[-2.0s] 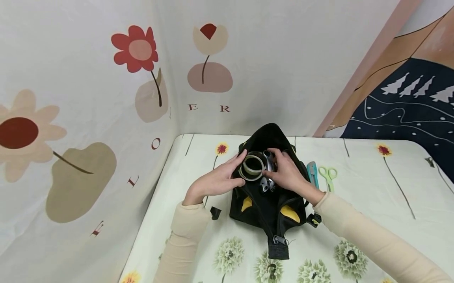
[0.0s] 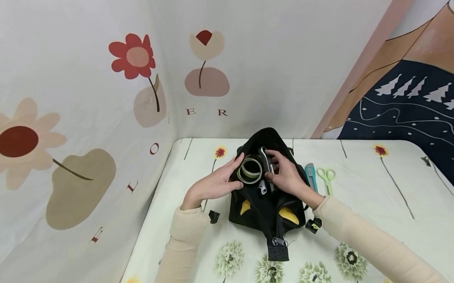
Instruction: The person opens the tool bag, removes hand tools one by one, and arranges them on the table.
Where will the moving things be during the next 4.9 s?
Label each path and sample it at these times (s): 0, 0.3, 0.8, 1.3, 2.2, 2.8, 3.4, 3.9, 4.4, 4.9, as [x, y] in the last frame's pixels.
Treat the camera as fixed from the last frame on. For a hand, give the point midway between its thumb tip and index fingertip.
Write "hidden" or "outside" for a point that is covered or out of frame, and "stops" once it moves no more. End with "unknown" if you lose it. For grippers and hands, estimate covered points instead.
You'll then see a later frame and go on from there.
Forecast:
silver utility knife: [267, 167] [268, 166] [272, 163] [280, 160] [319, 159] [330, 166] [342, 178] [347, 183] stops
right hand: [261, 163] [261, 161] [265, 160] [273, 156] [314, 154] [326, 160] [337, 173] [343, 178] [341, 180] [340, 182]

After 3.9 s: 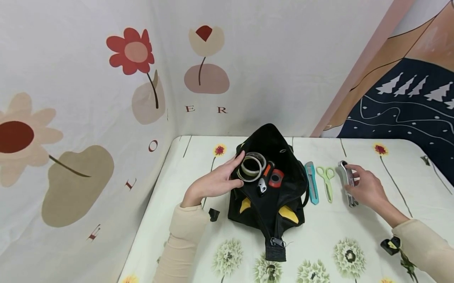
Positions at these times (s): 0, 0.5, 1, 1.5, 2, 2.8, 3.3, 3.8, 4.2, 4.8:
right hand: [343, 177] [341, 179] [339, 181] [338, 176] [335, 162] [315, 153] [285, 151] [268, 152] [258, 156] [253, 158]

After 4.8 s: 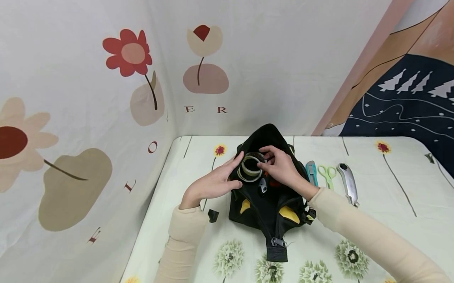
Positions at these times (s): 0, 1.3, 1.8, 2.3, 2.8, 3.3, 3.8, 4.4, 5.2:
white tape roll with yellow core: [250, 169] [250, 169] [251, 169] [252, 168] [255, 171] [262, 166] [272, 165] [295, 159] [328, 160]
right hand: [253, 158] [252, 163] [252, 162] [254, 161] [258, 163] [266, 160] [277, 159] [301, 154] [333, 157]

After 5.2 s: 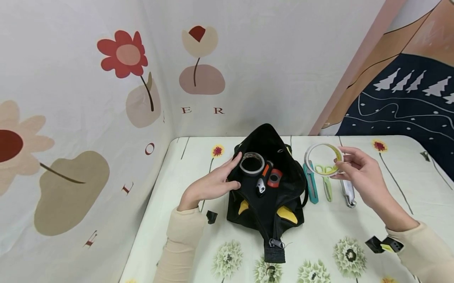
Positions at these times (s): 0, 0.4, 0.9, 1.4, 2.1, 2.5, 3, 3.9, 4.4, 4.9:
white tape roll with yellow core: [324, 160] [339, 161] [355, 166] [369, 172] [376, 179] [371, 180] stops
right hand: [330, 156] [344, 159] [361, 164] [375, 170] [383, 178] [381, 179] [383, 182] [376, 171] [358, 160] [330, 156]

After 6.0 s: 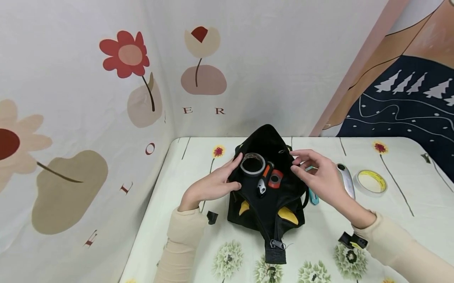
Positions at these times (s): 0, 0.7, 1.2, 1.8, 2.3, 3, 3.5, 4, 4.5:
right hand: [285, 161] [261, 161] [253, 166] [256, 172] [260, 174] stops

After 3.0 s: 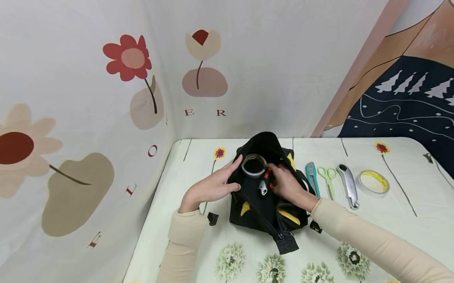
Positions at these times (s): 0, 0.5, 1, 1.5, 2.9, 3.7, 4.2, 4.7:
red tape roll: hidden hidden [274, 181] [271, 181] [270, 174] [274, 174] [293, 165] [315, 163]
right hand: [264, 175] [263, 177] [264, 177] [264, 177] [261, 170] [266, 170] [284, 161] [308, 159]

